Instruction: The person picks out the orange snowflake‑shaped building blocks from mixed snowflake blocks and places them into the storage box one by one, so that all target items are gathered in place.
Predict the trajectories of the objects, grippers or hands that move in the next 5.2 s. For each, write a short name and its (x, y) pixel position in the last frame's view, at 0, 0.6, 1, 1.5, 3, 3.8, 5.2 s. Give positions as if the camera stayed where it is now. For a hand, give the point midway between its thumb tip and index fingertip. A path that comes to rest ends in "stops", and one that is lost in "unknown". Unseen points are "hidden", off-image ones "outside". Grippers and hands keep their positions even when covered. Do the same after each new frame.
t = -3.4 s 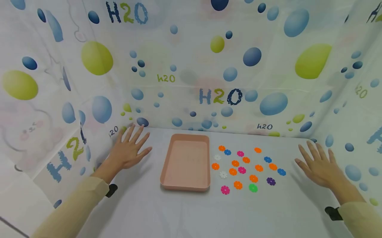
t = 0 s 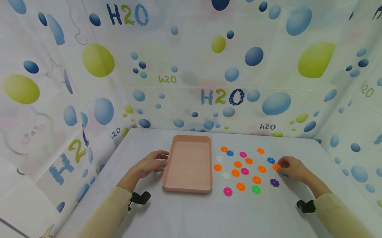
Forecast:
orange snowflake block: (276, 167) (277, 163) (271, 159) (258, 158) (208, 166) (183, 172) (175, 175)
right hand: (273, 167) (273, 163) (267, 158) (254, 157) (204, 164) (178, 170) (175, 172)

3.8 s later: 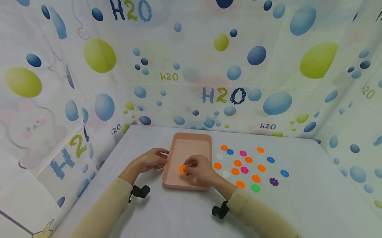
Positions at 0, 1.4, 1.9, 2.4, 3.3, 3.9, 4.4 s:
orange snowflake block: (183, 170) (175, 173) stops
right hand: (179, 168) (175, 170) (187, 170) (206, 169) (255, 149) stops

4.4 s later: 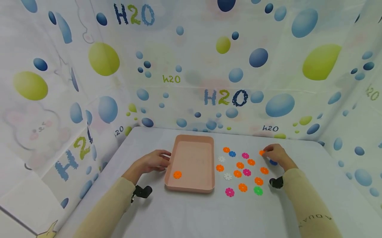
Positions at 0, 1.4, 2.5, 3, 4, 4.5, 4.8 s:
orange snowflake block: (262, 153) (240, 154) (203, 170) (189, 177) stops
right hand: (259, 153) (237, 151) (200, 167) (185, 173) (189, 174) (218, 166) (241, 163)

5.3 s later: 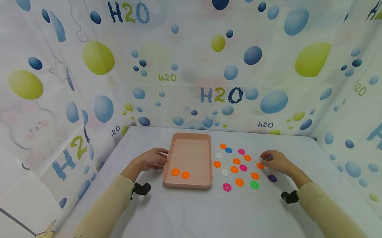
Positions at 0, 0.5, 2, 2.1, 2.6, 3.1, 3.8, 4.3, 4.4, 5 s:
orange snowflake block: (260, 166) (260, 165) (203, 163) (199, 164) (187, 166) stops
right hand: (255, 161) (255, 165) (200, 162) (195, 162) (184, 164) (182, 163) (195, 159) (224, 161) (229, 161) (243, 157)

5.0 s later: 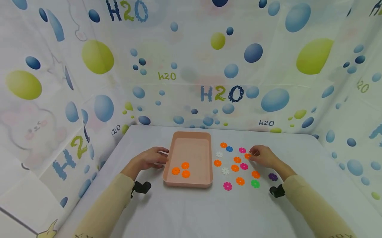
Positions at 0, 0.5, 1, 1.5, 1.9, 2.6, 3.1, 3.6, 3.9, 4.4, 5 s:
orange snowflake block: (248, 156) (248, 156) (249, 156) (248, 157) (236, 156) (209, 162) (198, 167) (195, 172) stops
right hand: (244, 156) (244, 157) (246, 156) (244, 155) (233, 154) (207, 161) (195, 165) (192, 169) (192, 170) (196, 166) (231, 163)

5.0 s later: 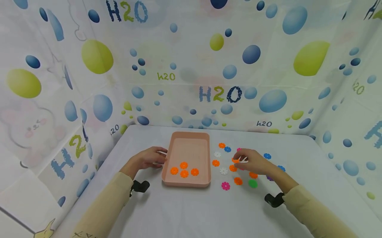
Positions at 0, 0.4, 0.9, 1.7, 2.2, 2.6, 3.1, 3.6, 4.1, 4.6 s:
orange snowflake block: (253, 175) (253, 175) (253, 175) (254, 174) (243, 167) (226, 163) (207, 159) (194, 161) stops
right hand: (229, 163) (246, 170) (249, 174) (249, 173) (239, 166) (222, 161) (203, 158) (190, 159) stops

